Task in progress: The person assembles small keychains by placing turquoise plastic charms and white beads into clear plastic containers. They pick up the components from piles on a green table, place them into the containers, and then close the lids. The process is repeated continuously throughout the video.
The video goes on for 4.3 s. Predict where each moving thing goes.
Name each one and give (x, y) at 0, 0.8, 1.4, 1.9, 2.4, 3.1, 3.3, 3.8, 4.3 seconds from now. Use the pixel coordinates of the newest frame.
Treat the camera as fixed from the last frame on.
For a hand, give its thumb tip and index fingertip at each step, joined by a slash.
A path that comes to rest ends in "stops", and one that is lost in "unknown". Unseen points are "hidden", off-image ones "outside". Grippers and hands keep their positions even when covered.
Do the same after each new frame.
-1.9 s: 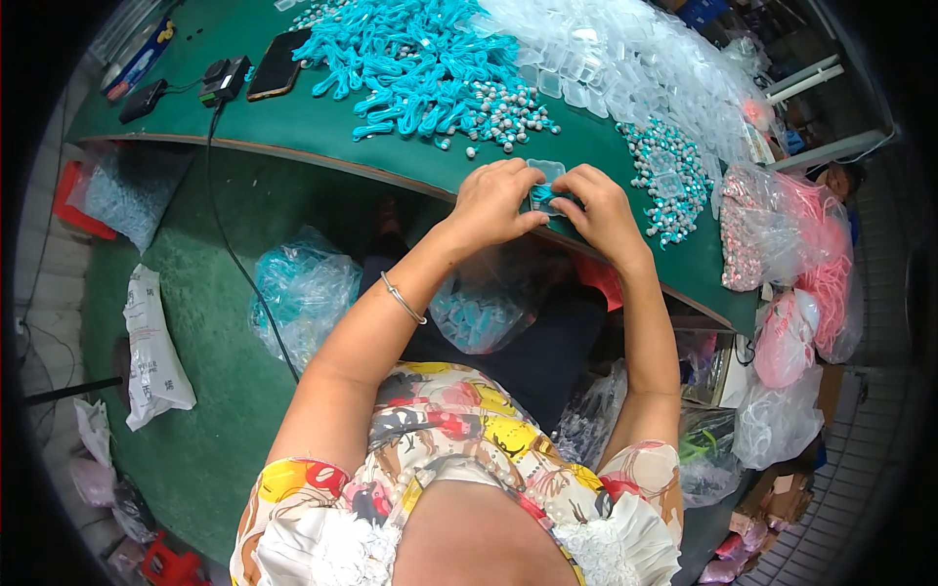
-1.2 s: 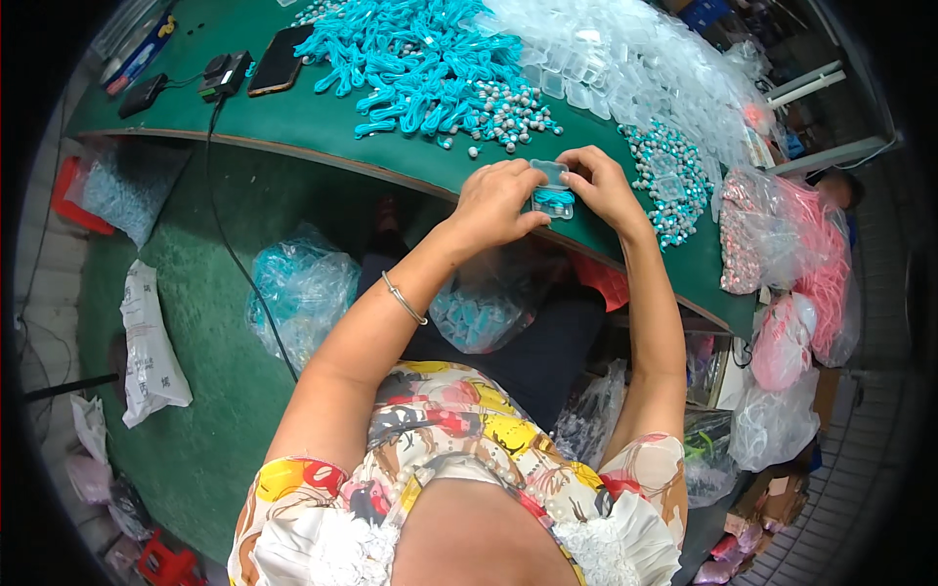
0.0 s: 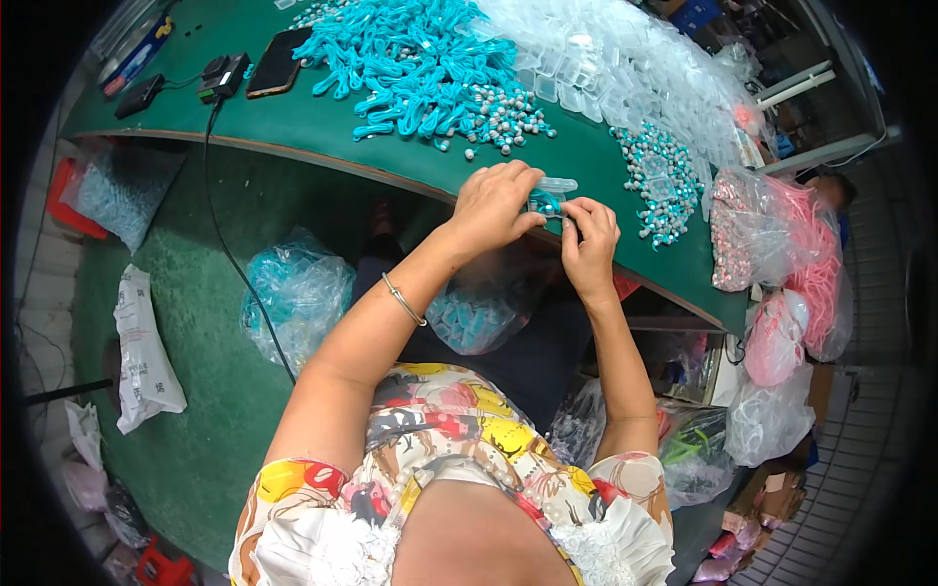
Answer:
clear plastic hinged container: (553, 196) (550, 202) (536, 208) hidden hidden hidden hidden hidden hidden
clear plastic hinged container: hidden hidden hidden (578, 101) (557, 196) (558, 197) (558, 197) (559, 190) (554, 199)
left hand: (539, 219)/(540, 178) (538, 218)/(540, 184) (533, 205)/(523, 196) (535, 270)/(531, 255) (505, 166)/(511, 161) (515, 176)/(522, 172) (533, 185)/(536, 177) (545, 206)/(547, 198) (540, 222)/(546, 187)
right hand: (566, 221)/(564, 205) (565, 217)/(566, 195) (542, 212)/(542, 202) (585, 124)/(587, 115) (586, 208)/(577, 200) (613, 129)/(607, 130) (609, 131)/(605, 124) (559, 214)/(565, 204) (553, 156)/(550, 148)

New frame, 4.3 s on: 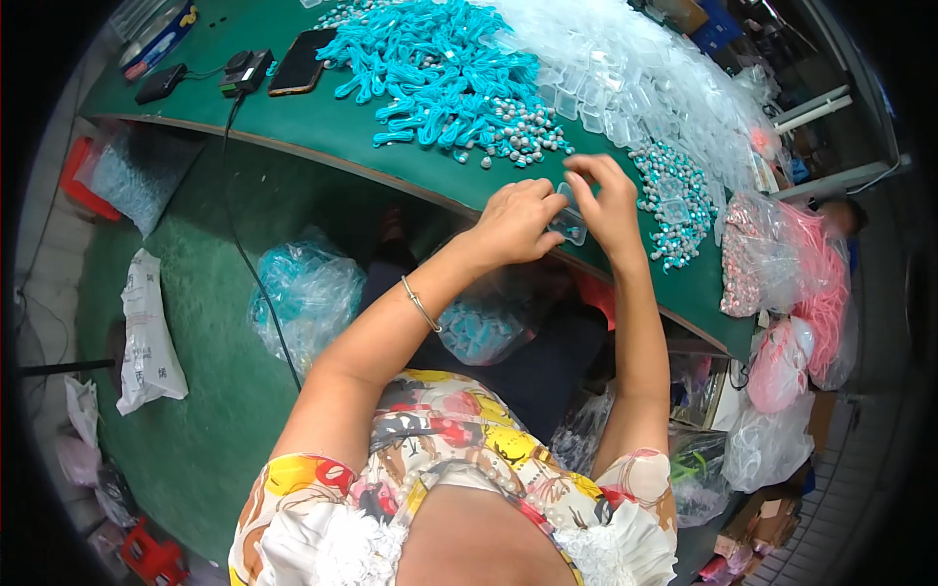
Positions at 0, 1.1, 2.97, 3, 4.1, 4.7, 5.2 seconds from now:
turquoise coiled cord: hidden (497, 180) (567, 222) (567, 224) (570, 228) hidden hidden
left hand: (554, 239)/(561, 205) (553, 242)/(551, 215) (559, 240)/(570, 200) (558, 241)/(571, 202) (562, 234)/(558, 216) (556, 293)/(552, 276) (529, 177)/(527, 172)
right hand: (570, 175)/(568, 166) (509, 169)/(504, 157) (586, 224)/(589, 207) (585, 229)/(588, 213) (570, 240)/(575, 221) (586, 131)/(593, 127) (589, 235)/(587, 226)

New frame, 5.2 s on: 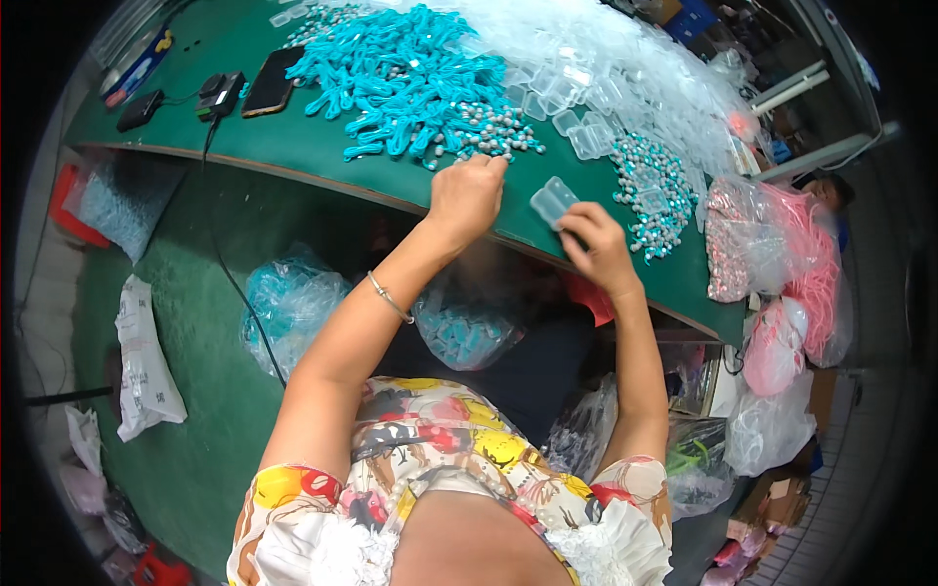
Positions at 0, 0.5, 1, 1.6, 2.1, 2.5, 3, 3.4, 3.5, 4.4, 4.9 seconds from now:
clear plastic hinged container: (555, 204) (547, 212) (553, 207) (545, 204) (526, 228) (542, 209) (538, 209) (536, 207) (536, 207) (539, 224) (541, 219)
turquoise coiled cord: hidden hidden hidden hidden hidden (513, 134) (541, 213) (531, 215) (532, 215) (538, 218) hidden
left hand: (501, 179)/(498, 174) (499, 195)/(496, 186) (540, 213)/(536, 203) (529, 230)/(536, 202) (529, 234)/(526, 206) (529, 234)/(530, 207) (525, 235)/(525, 203) (526, 234)/(526, 201) (527, 234)/(528, 200) (527, 231)/(535, 191) (535, 221)/(520, 215)
right hand: (565, 232)/(563, 223) (618, 195)/(618, 183) (553, 224)/(555, 218) (551, 226)/(550, 223) (458, 144)/(466, 138) (514, 142)/(514, 136) (562, 217)/(564, 214) (550, 210)/(550, 209) (548, 213)/(547, 212) (546, 246)/(556, 214) (542, 218)/(539, 211)

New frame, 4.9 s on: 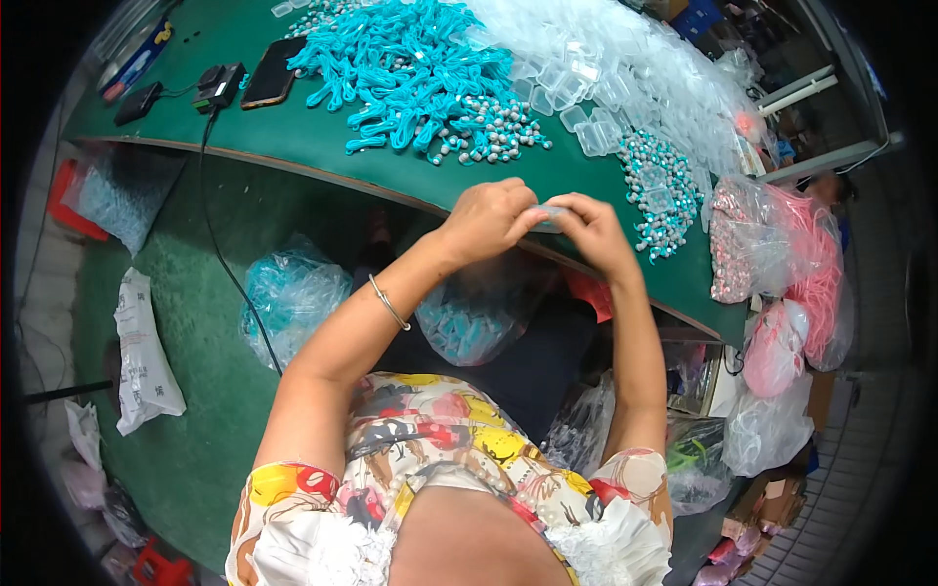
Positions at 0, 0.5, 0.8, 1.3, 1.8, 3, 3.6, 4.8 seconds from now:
clear plastic hinged container: hidden (602, 136) (592, 161) (545, 217) (545, 217) (545, 226) (545, 212) (543, 224)
turquoise coiled cord: hidden hidden hidden hidden hidden hidden (533, 154) (541, 218)
white and turquoise bead: hidden hidden hidden hidden (527, 206) hidden (547, 227) hidden
left hand: (543, 218)/(528, 212) (534, 270)/(531, 256) (463, 161)/(467, 152) (463, 171)/(462, 162) (520, 208)/(522, 197) (529, 243)/(529, 211) (533, 237)/(536, 200) (532, 238)/(540, 195)
right hand: (549, 215)/(546, 209) (593, 148)/(623, 119) (591, 177)/(594, 162) (623, 174)/(626, 170) (603, 188)/(605, 182) (479, 151)/(484, 140) (540, 160)/(544, 156) (552, 228)/(561, 212)

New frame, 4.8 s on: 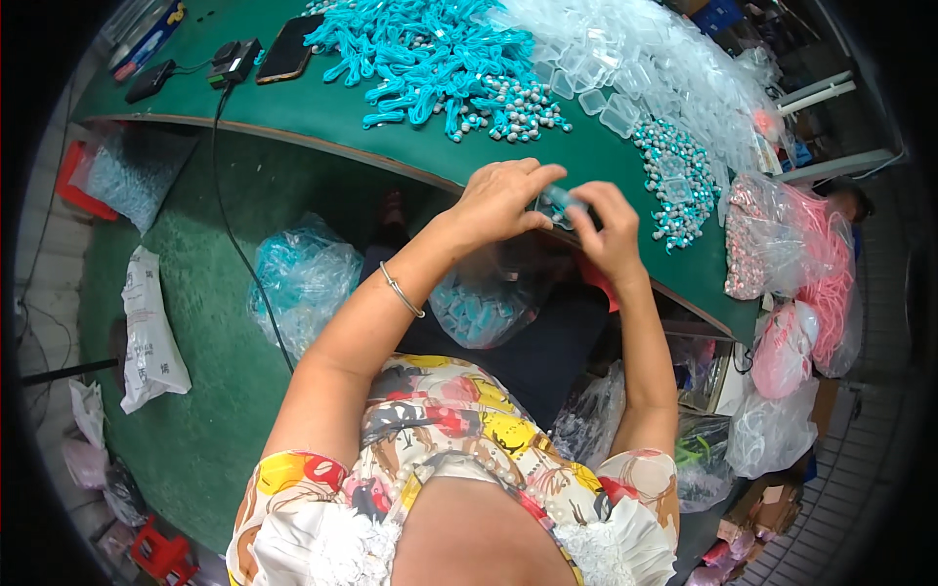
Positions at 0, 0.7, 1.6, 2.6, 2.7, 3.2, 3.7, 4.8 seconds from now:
clear plastic hinged container: (558, 205) (565, 270) hidden hidden hidden hidden hidden hidden
clear plastic hinged container: hidden (617, 121) (565, 193) (568, 188) (567, 187) (562, 188) stops
turquoise coiled cord: (557, 199) (566, 270) hidden hidden hidden hidden hidden hidden
turquoise coiled cord: hidden hidden hidden hidden hidden hidden (588, 123) (554, 195)
left hand: (547, 219)/(557, 176) (557, 278)/(545, 263) (493, 143)/(497, 137) (554, 200)/(561, 180) (555, 209)/(561, 188) (546, 217)/(543, 188) (545, 217)/(550, 185) (544, 217)/(554, 185)
right hand: (568, 211)/(577, 194) (618, 137)/(623, 132) (639, 157)/(642, 152) (580, 212)/(572, 205) (584, 214)/(574, 207) (496, 105)/(490, 94) (587, 130)/(582, 116) (571, 199)/(567, 186)

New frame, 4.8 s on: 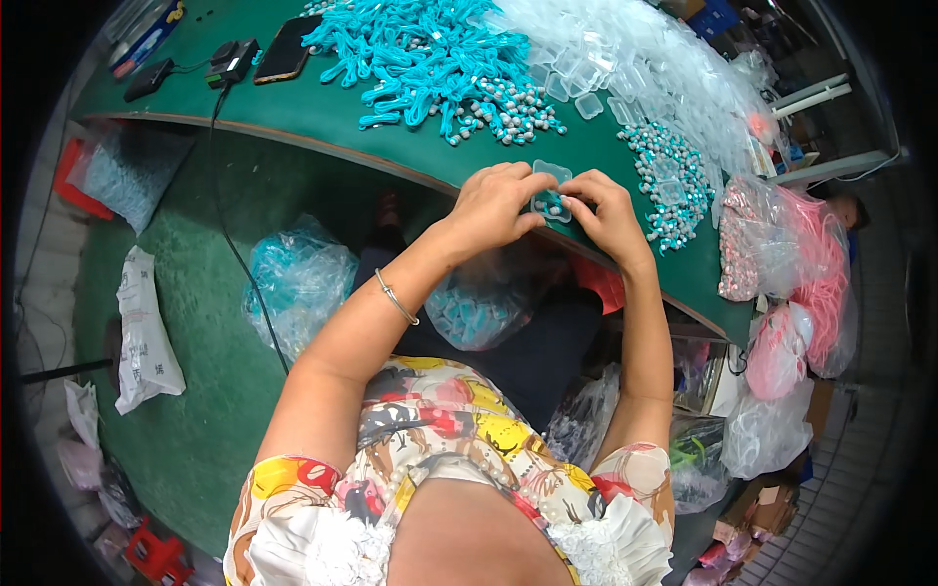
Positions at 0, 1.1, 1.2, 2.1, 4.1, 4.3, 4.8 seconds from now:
clear plastic hinged container: (551, 192) (555, 200) (555, 199) (558, 234) hidden hidden hidden
turquoise coiled cord: (550, 198) (555, 203) (555, 204) (560, 233) hidden hidden hidden
left hand: (539, 220)/(549, 188) (539, 219)/(554, 171) (539, 218)/(554, 166) (546, 231)/(539, 222) (560, 196)/(564, 179) (554, 209)/(555, 185) (551, 213)/(553, 185)
right hand: (566, 201)/(562, 189) (570, 186)/(579, 178) (576, 191)/(581, 183) (611, 192)/(617, 182) (573, 205)/(575, 198) (579, 190)/(578, 185) (505, 122)/(509, 117)

